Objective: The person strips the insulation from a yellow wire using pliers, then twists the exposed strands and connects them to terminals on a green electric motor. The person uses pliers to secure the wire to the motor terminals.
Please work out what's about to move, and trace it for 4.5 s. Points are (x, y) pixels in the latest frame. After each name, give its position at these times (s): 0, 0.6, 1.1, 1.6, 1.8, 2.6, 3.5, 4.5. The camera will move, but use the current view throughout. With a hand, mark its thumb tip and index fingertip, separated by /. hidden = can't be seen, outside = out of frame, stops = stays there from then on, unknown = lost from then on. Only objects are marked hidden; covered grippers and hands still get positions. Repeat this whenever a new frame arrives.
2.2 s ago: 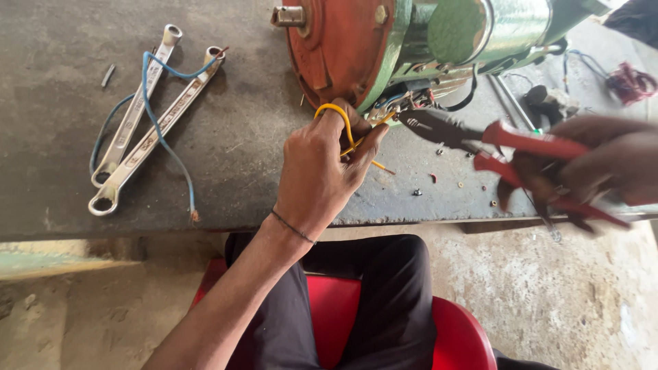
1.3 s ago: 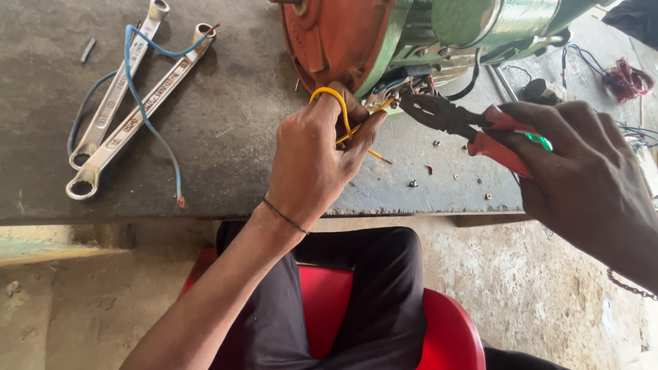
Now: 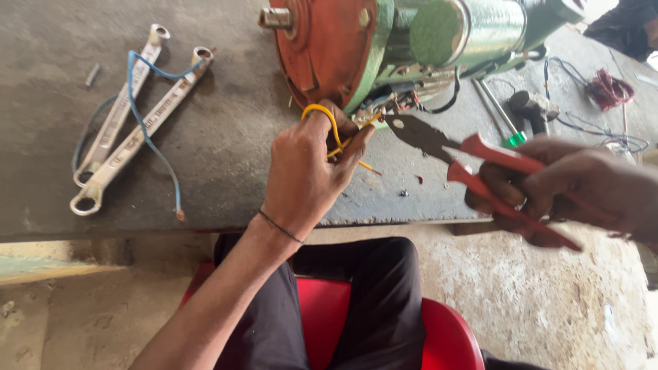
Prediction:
red-handled pliers: (468, 162) (431, 166) (411, 140) (397, 144) (395, 150) (431, 168) (420, 183) (423, 185)
yellow wire: (332, 124) (314, 133) (300, 149) (290, 165) (287, 163) (302, 148) (312, 141) (315, 141)
left hand: (370, 134)/(344, 132) (359, 137)/(338, 136) (350, 144)/(331, 142) (344, 155)/(327, 153) (339, 154)/(321, 151) (349, 142)/(334, 146) (356, 140)/(341, 144) (358, 140)/(342, 144)
right hand: (537, 204)/(502, 190) (438, 203)/(425, 161) (412, 163)/(404, 141) (405, 165)/(397, 135) (413, 174)/(399, 153) (439, 204)/(426, 165) (431, 224)/(408, 187) (434, 225)/(410, 185)

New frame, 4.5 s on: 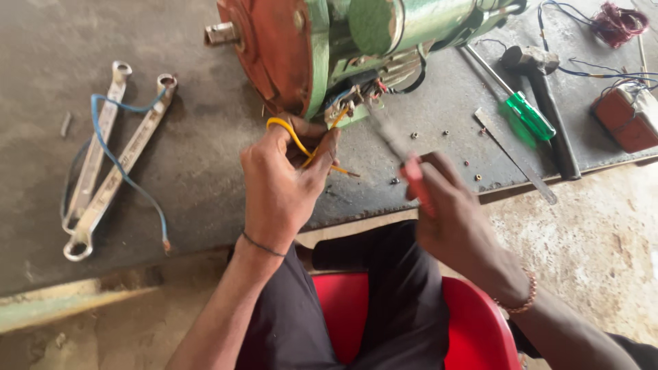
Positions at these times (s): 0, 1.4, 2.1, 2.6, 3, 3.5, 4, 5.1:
red-handled pliers: (411, 169) (408, 290) (404, 292) (340, 288) (323, 290) (338, 301) stops
yellow wire: (298, 142) (293, 169) (298, 207) stops
light blue wire: (108, 152) (108, 152) (108, 152) (108, 152) (107, 149) (343, 300) (386, 367) (307, 344)
left hand: (336, 134)/(321, 141) (321, 261)/(327, 258) (399, 349)/(399, 340) (178, 268)/(137, 255) (160, 222)/(145, 216) outside outside/(406, 363) (330, 337)/(331, 325)
right hand: (433, 206)/(400, 170) (418, 336)/(397, 291) (415, 333)/(397, 306) (344, 311)/(333, 281) (330, 336)/(324, 298) (415, 302)/(401, 266) (400, 295)/(386, 299) (323, 313)/(333, 284)

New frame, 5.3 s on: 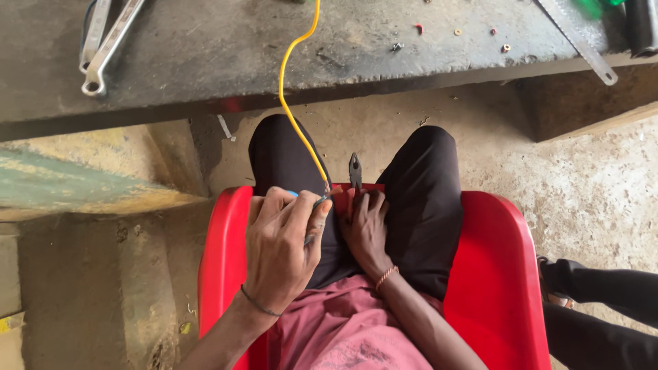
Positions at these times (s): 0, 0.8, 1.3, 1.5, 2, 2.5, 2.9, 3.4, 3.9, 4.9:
red-handled pliers: (357, 193) (365, 224) (354, 248) (343, 247) (343, 236) (339, 232) (343, 231) (346, 232) (338, 225) (335, 239)
light blue wire: (293, 195) (289, 224) (275, 183) (283, 185) (241, 213) (270, 227) (300, 224) (299, 224) (279, 242) (276, 233)
left hand: (327, 204)/(319, 209) (296, 202)/(294, 197) (276, 188)/(265, 172) (285, 191)/(272, 180) (309, 209)/(301, 196) (302, 203)/(303, 211) (307, 204)/(306, 194) (308, 205)/(307, 197) (302, 194)/(301, 203) (325, 241)/(296, 210)
right hand: (343, 211)/(358, 186) (399, 301)/(362, 231) (376, 280)/(357, 242) (362, 286)/(348, 242) (368, 303)/(342, 239) (356, 272)/(341, 225) (367, 285)/(337, 238) (361, 273)/(339, 236) (359, 257)/(337, 225) (354, 269)/(329, 235)

